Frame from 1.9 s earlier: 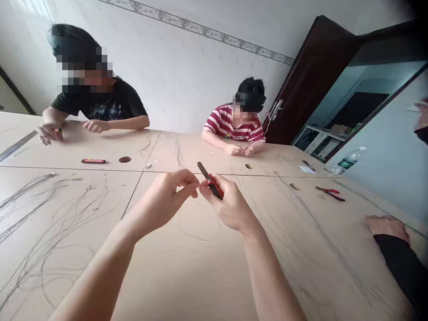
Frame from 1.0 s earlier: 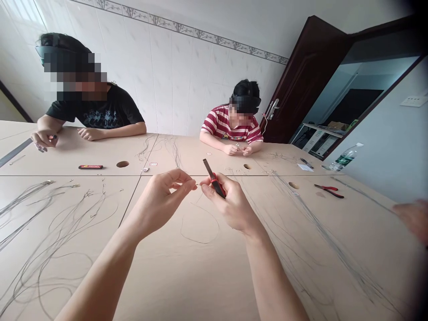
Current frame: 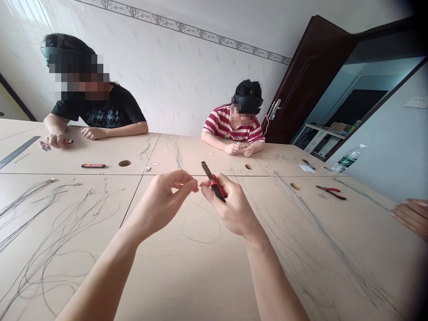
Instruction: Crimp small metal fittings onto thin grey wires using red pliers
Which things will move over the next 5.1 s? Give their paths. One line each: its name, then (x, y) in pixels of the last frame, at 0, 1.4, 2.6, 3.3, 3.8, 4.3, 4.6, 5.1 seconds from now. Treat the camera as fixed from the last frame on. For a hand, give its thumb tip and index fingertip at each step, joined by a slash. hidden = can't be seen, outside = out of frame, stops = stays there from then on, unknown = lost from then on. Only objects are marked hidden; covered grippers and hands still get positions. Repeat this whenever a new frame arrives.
left hand: (198, 180)/(196, 192) (193, 181)/(190, 193) (196, 183)/(192, 196) (196, 179)/(197, 184) (203, 184)/(201, 186) (200, 180)/(198, 186) (195, 185)/(192, 196) (196, 190)/(194, 202)

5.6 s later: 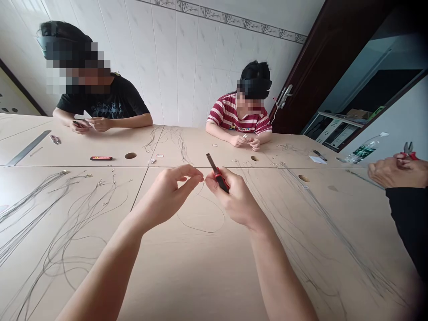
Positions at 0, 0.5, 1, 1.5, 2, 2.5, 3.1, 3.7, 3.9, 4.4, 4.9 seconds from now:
red and black pliers: (218, 174) (226, 169) (222, 172) (221, 174) (223, 174) (223, 174) stops
left hand: (202, 176)/(203, 184) (211, 180)/(211, 184) (202, 178)/(202, 187) (203, 178)/(205, 182) (204, 176)/(203, 184) (203, 177)/(205, 181) (203, 176)/(204, 181) (203, 177)/(203, 181) (202, 177)/(203, 182) (203, 178)/(205, 181) (203, 175)/(203, 181)

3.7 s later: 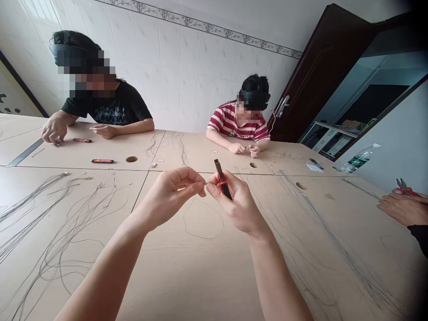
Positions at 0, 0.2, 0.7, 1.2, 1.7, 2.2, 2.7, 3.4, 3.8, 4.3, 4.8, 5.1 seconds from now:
red and black pliers: (223, 181) (222, 181) (222, 181) (222, 181) (214, 189) (241, 293) (220, 171) (216, 176) (227, 172) (232, 170) (236, 167) (235, 170)
thin grey wire with metal fitting: (203, 237) (204, 238) (204, 237) (204, 237) (202, 238) (203, 278) (209, 283) (212, 279) (214, 280) (220, 278) (197, 256) (184, 244)
left hand: (205, 183)/(205, 187) (205, 182)/(205, 187) (206, 184)/(207, 187) (206, 181)/(205, 186) (194, 170)/(192, 176) (187, 163)/(183, 172) (191, 169)/(190, 177) (201, 174)/(204, 180) (208, 182)/(211, 189) (220, 205)/(222, 222) (124, 136)/(187, 186) (25, 124)/(53, 104)
right hand: (207, 184)/(210, 190) (207, 184)/(210, 190) (206, 184)/(209, 190) (206, 184)/(209, 190) (207, 194)/(208, 199) (240, 313)/(233, 311) (205, 174)/(207, 180) (201, 178)/(204, 187) (211, 174)/(215, 184) (216, 171)/(218, 181) (221, 165)/(222, 176) (219, 166)/(217, 177)

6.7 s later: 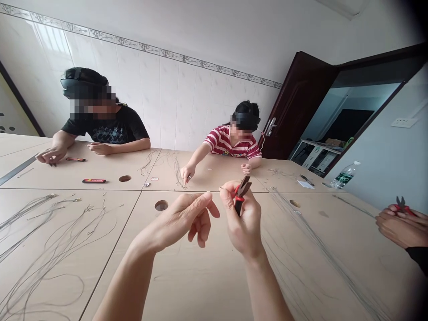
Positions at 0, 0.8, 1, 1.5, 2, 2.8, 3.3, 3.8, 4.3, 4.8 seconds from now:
red and black pliers: (239, 197) (239, 196) (238, 196) (234, 197) (232, 195) (217, 206) (226, 202) stops
left hand: (215, 192)/(217, 219) (234, 227)/(233, 265) (235, 231)/(239, 276) (256, 255)/(260, 313) (169, 203)/(161, 284) (152, 161)/(177, 154) (200, 177)/(210, 184) (203, 188)/(203, 204) (204, 187)/(199, 203) (204, 191)/(197, 204)
right hand: (223, 191)/(223, 199) (224, 190)/(224, 196) (222, 190)/(222, 198) (218, 191)/(220, 201) (218, 191)/(219, 199) (203, 200)/(206, 209) (211, 195)/(213, 203) (213, 194)/(215, 202) (210, 195)/(212, 202) (211, 196)/(213, 200)

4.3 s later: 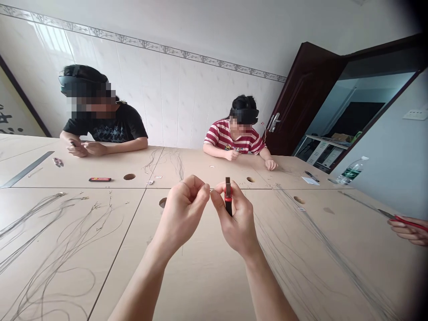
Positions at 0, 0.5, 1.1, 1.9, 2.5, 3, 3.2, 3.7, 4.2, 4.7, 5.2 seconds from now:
red and black pliers: (228, 198) (229, 196) (228, 193) (226, 192) (230, 194) (229, 191) (220, 193) stops
thin grey wire with metal fitting: hidden hidden hidden (185, 243) (186, 247) (189, 241) (188, 240) (191, 240) (192, 242) (195, 243) (187, 245)
left hand: (207, 185)/(202, 200) (208, 189)/(201, 201) (209, 187)/(203, 200) (202, 179)/(198, 193) (207, 185)/(204, 201) (203, 182)/(199, 196) (198, 179)/(196, 192) (202, 178)/(199, 192) (208, 182)/(210, 191) (210, 182)/(212, 193) (209, 184)/(210, 199)
right hand: (214, 192)/(216, 199) (214, 193)/(216, 197) (214, 190)/(215, 196) (212, 191)/(212, 194) (214, 191)/(217, 201) (214, 192)/(215, 196) (214, 198)/(212, 196) (215, 205)/(212, 200) (217, 205)/(211, 200) (216, 203)/(211, 203) (215, 200)/(215, 206)

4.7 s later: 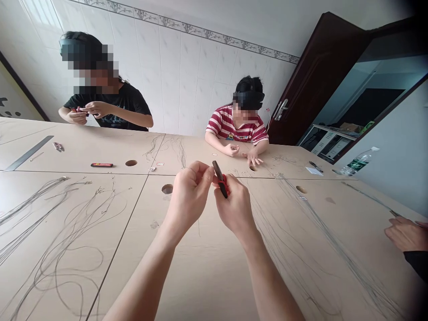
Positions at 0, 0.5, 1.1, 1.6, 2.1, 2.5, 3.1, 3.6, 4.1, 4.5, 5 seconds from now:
red and black pliers: (221, 180) (222, 180) (226, 178) (217, 181) (212, 184) (213, 182) (216, 181) (216, 181) (213, 182) (211, 184) (210, 184)
thin grey wire with metal fitting: (199, 227) (190, 229) (181, 204) (174, 186) hidden hidden hidden hidden hidden hidden hidden
left hand: (214, 168)/(216, 179) (213, 170)/(214, 185) (203, 163)/(203, 176) (168, 151)/(173, 168) (169, 155)/(163, 184) (171, 157)/(163, 183) (199, 161)/(206, 182) (207, 171)/(209, 187) (203, 182)/(206, 192) (198, 183)/(190, 195) (195, 185)/(187, 198)
right hand: (219, 189)/(215, 189) (218, 186)/(219, 192) (222, 182)/(219, 187) (214, 187)/(212, 190) (208, 190)/(207, 195) (210, 189)/(208, 193) (215, 187)/(217, 192) (216, 187)/(212, 190) (213, 189)/(207, 189) (211, 191)/(209, 195) (210, 191)/(208, 194)

